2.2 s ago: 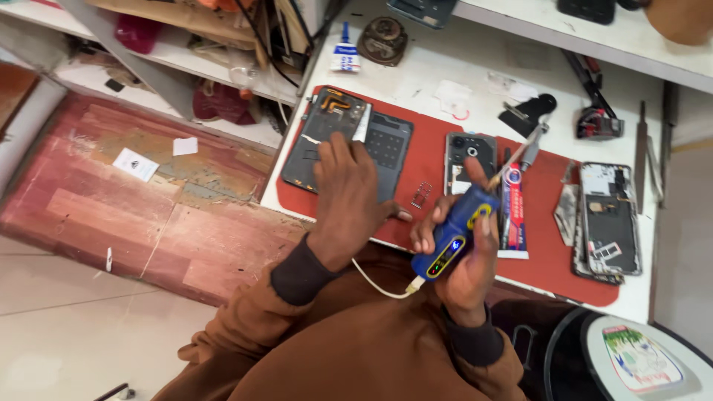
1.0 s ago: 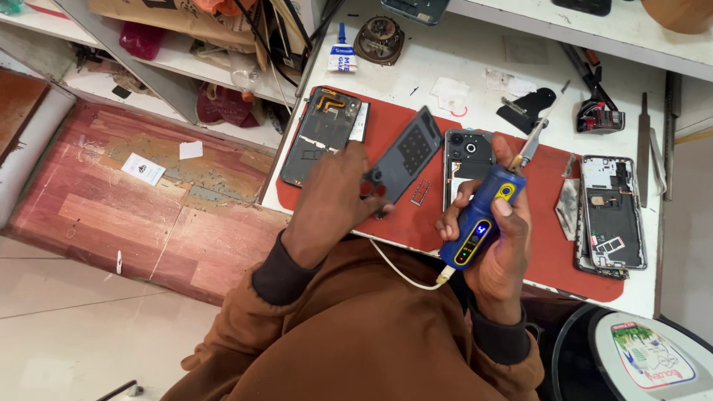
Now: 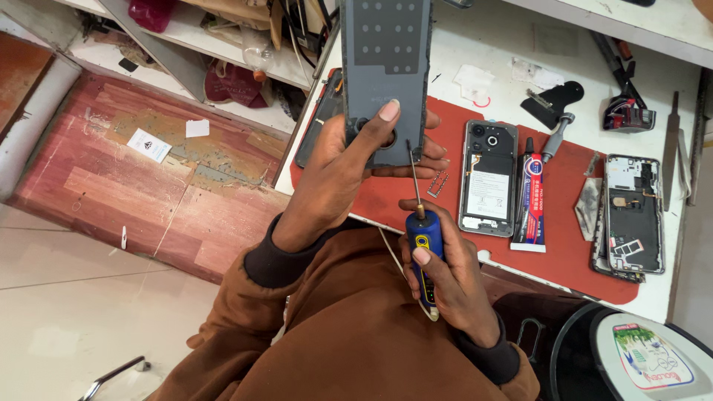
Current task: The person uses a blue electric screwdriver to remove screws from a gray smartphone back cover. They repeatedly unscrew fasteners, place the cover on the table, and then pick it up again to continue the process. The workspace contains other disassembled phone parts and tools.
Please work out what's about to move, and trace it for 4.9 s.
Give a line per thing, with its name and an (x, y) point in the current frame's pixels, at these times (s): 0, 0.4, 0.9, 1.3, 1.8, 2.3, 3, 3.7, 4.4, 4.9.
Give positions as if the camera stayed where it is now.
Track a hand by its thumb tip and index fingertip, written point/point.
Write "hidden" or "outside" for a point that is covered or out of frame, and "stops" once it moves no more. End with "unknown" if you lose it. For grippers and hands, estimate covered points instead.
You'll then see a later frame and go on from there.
gray phone back cover: (385, 65) (373, 62) (381, 65) (368, 49) (367, 52) (381, 59) (394, 69) (417, 66) (409, 60) (406, 62)
left hand: (385, 103)/(428, 121) (378, 96)/(417, 113) (388, 98)/(406, 106) (374, 74)/(406, 77) (378, 81)/(408, 101) (386, 94)/(405, 116) (389, 106)/(405, 126) (360, 62)/(429, 64) (362, 64)/(425, 60) (358, 70)/(422, 62)
right hand: (414, 246)/(405, 207) (411, 249)/(400, 213) (404, 252)/(396, 217) (413, 253)/(405, 214) (406, 248)/(402, 212) (400, 255)/(396, 219) (398, 253)/(394, 220) (399, 256)/(393, 221) (405, 253)/(397, 219) (407, 253)/(397, 218)

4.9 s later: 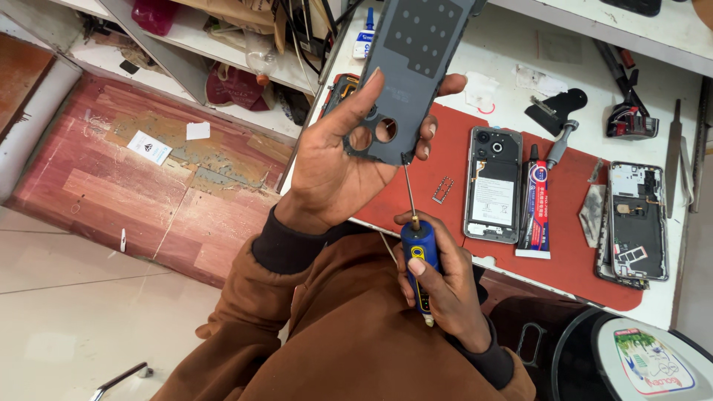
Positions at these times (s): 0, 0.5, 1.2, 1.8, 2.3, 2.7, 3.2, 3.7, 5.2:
gray phone back cover: (411, 67) (386, 62) (452, 142) (347, 70) (366, 85) (366, 70) (366, 70) (340, 90) (351, 87)
left hand: (364, 74)/(428, 67) (404, 114)/(407, 76) (362, 164)/(425, 122) (373, 134)/(371, 80) (394, 139)/(399, 91) (394, 137)/(399, 93) (391, 140)/(407, 99) (297, 100)/(383, 95) (316, 74)/(416, 53)
right hand: (410, 256)/(400, 221) (412, 250)/(408, 212) (395, 255)/(403, 215) (403, 249)/(405, 213) (416, 255)/(409, 214) (410, 263)/(407, 220) (409, 255)/(408, 216) (397, 263)/(394, 223) (401, 259)/(392, 230)

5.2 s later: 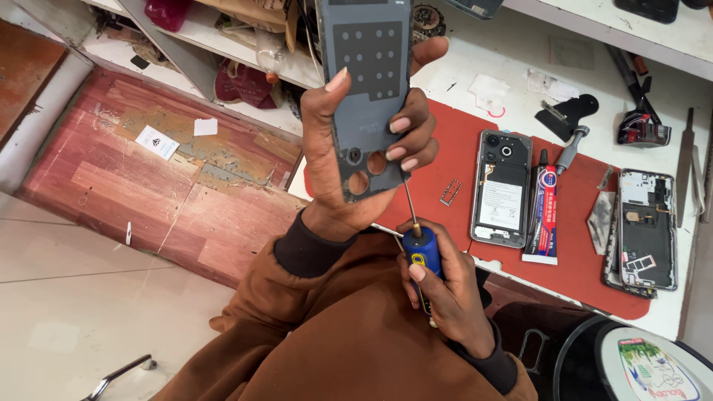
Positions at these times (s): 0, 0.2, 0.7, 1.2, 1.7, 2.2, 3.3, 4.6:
blue electric screwdriver: (423, 266) (422, 265) (423, 274) (505, 260) (417, 264) (416, 265) (421, 270) (428, 275)
gray phone back cover: (368, 87) (364, 88) (363, 88) (314, 90) (358, 93) (365, 97) (385, 88) (373, 118)
left hand: (334, 73)/(434, 55) (332, 71)/(434, 54) (322, 72)/(442, 50) (264, 84)/(393, 51) (317, 73)/(439, 64) (325, 82)/(443, 68) (344, 52)/(458, 70) (333, 111)/(465, 125)
right hand: (410, 262)/(401, 232) (411, 260)/(402, 230) (417, 271)/(403, 234) (510, 255)/(503, 208) (403, 265)/(396, 231) (406, 269)/(397, 234) (408, 271)/(399, 238) (425, 275)/(413, 235)

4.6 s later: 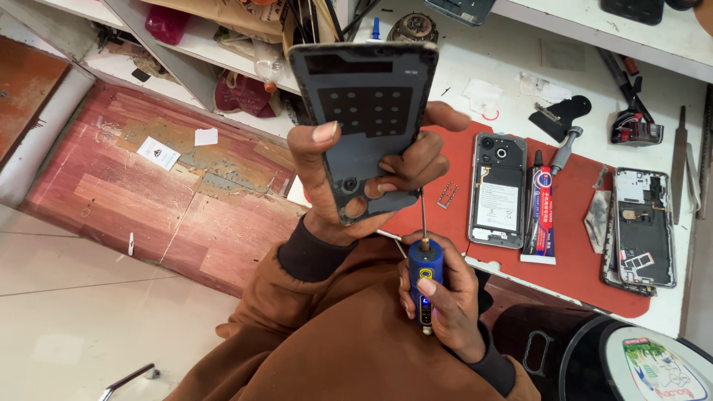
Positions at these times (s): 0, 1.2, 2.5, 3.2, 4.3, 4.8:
blue electric screwdriver: (426, 280) (419, 278) (420, 274) (416, 276) (433, 266) (431, 275)
gray phone back cover: (365, 128) (360, 108) (377, 107) (387, 101) (448, 178) (371, 100)
left hand: (326, 123)/(455, 133) (317, 87)/(431, 81) (337, 84)/(451, 84) (348, 50)/(460, 88) (361, 185)/(421, 171) (395, 159)/(410, 122)
right hand: (422, 279)/(410, 240) (408, 279)/(398, 238) (410, 267)/(402, 232) (407, 273)/(394, 241) (414, 273)/(421, 233) (418, 271)/(415, 236)

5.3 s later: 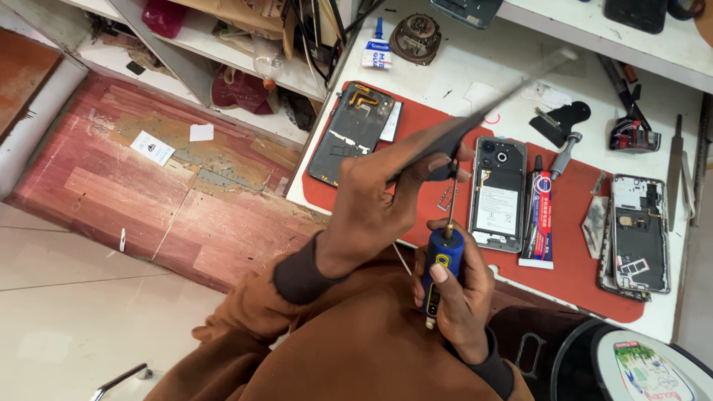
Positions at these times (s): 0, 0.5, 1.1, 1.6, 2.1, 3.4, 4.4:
blue electric screwdriver: (441, 270) (433, 270) (428, 269) (430, 269) (434, 269) (465, 273) (397, 204)
gray phone back cover: (474, 120) (494, 216) (414, 74) (421, 91) (428, 102) (405, 140) (415, 169)
small razor blade: (547, 118) (547, 118) (547, 118) (547, 118) (547, 118) (547, 118) (543, 98)
left hand: (437, 162)/(460, 127) (401, 177)/(466, 168) (409, 141)/(422, 119) (411, 160)/(419, 161) (415, 171)/(434, 154) (407, 180)/(399, 107) (434, 209)/(442, 157)
right hand: (431, 264)/(432, 226) (417, 272)/(422, 236) (410, 269)/(415, 229) (411, 267)/(413, 235) (418, 261)/(418, 229) (460, 265)/(459, 220) (563, 105)/(566, 90)

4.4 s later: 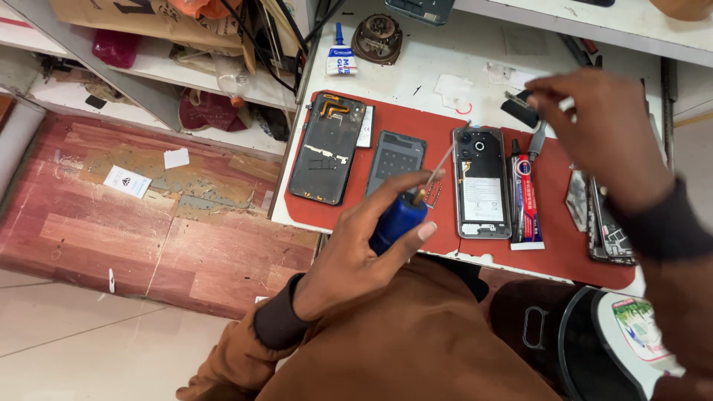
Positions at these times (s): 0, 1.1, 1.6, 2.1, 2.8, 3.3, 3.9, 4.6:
blue electric screwdriver: (394, 227) (352, 257) (340, 228) (339, 224) stops
small razor blade: (517, 100) (522, 130) (503, 224) (457, 285) (486, 318) (474, 291) (478, 289) (479, 296)
left hand: (431, 229)/(431, 176) (405, 268)/(405, 253) (410, 276)/(417, 249) (407, 281)/(414, 257) (411, 292)/(421, 273) (416, 283)/(420, 263) (417, 275)/(416, 255) (399, 251)/(413, 247)
right hand: (537, 105)/(537, 89) (533, 117)/(535, 108) (507, 209)/(498, 198) (484, 269)/(470, 261) (512, 304)/(493, 296) (507, 284)/(490, 275) (511, 283)/(495, 272) (515, 290)/(495, 277)

